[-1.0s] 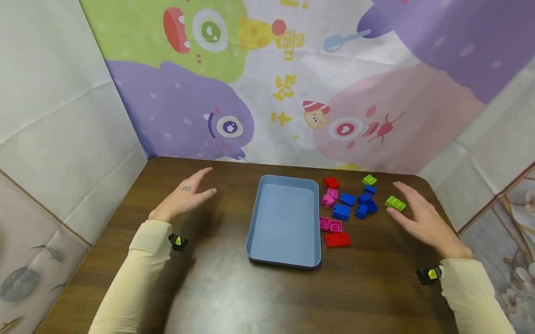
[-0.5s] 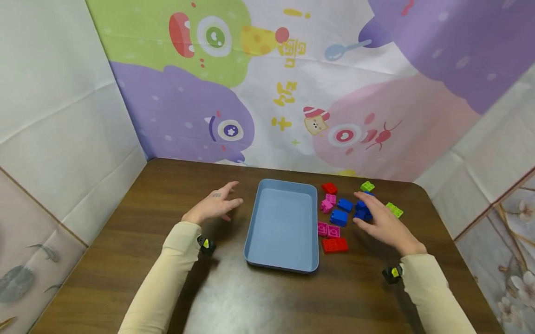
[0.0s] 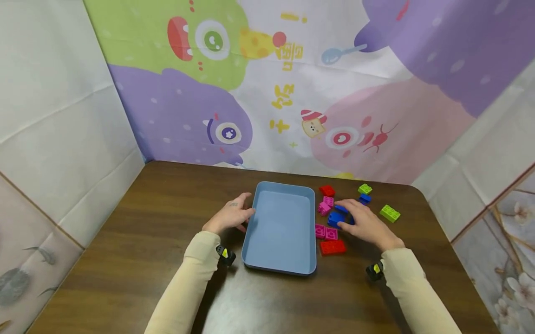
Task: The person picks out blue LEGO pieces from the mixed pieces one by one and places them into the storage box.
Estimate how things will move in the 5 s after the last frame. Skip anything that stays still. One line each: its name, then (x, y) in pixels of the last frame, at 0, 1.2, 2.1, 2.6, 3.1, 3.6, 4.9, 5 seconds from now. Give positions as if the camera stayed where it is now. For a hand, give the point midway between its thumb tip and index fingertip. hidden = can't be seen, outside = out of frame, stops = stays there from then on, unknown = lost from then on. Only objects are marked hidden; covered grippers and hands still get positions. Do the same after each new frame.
large blue LEGO brick: (335, 220) (328, 216) (312, 222) (307, 225) (309, 229) (304, 245) (307, 260) (307, 260)
right hand: (331, 211) (318, 213) (304, 217) (300, 222) (302, 226) (298, 239) (299, 255) (299, 255)

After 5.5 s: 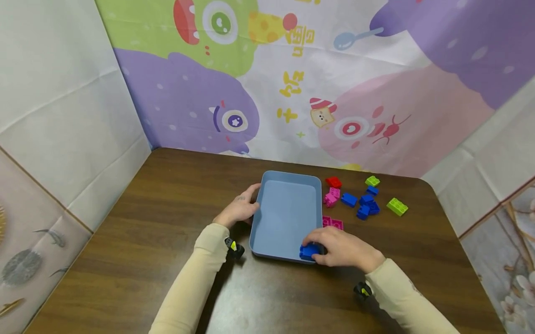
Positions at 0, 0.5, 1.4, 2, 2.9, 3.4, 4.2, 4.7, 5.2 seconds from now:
small blue LEGO brick: (364, 212) (364, 212) (364, 212) (364, 212) (364, 210) (363, 214) (363, 218) (352, 216) (337, 219)
right hand: (304, 248) (304, 247) (322, 216) (354, 203) (355, 210) (353, 214) (351, 218) (341, 217) (326, 220)

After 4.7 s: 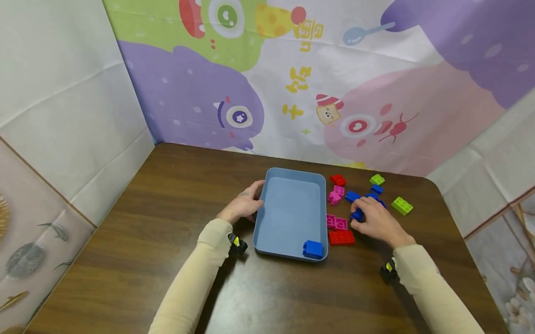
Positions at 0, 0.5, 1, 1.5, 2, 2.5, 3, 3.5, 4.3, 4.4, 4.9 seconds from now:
small blue LEGO brick: (357, 215) (342, 217) (332, 225) (330, 227) (323, 230) (319, 234) (318, 235) stops
right hand: (346, 215) (331, 218) (322, 226) (319, 228) (313, 229) (310, 233) (309, 234) stops

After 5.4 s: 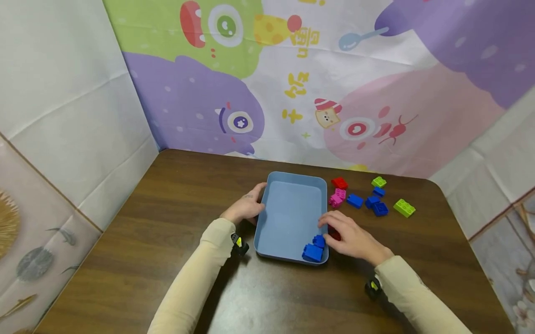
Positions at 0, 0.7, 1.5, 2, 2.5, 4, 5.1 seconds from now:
small blue LEGO brick: (372, 200) (372, 200) (369, 205) (371, 203) (371, 203) (370, 204) (362, 205)
right hand: (316, 229) (338, 215) (357, 205) (360, 203) (358, 201) (359, 203) (350, 204)

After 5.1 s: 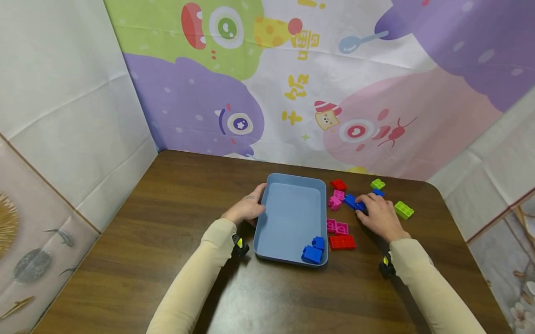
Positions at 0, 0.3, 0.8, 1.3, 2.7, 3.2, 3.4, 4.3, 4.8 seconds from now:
small blue LEGO brick: (361, 207) (357, 208) (350, 209) (344, 208) (329, 212) (322, 217) (321, 220) (320, 229) (320, 231)
right hand: (349, 206) (347, 207) (339, 208) (333, 207) (318, 212) (313, 217) (313, 220) (311, 229) (310, 231)

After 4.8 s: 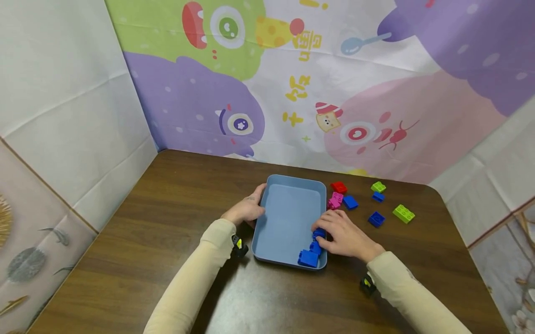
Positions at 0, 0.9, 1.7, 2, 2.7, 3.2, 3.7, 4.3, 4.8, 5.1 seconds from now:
right hand: (310, 233) (309, 235) (308, 236) (309, 236) (315, 232) (327, 226) (335, 221) (351, 214) (358, 212) (363, 215)

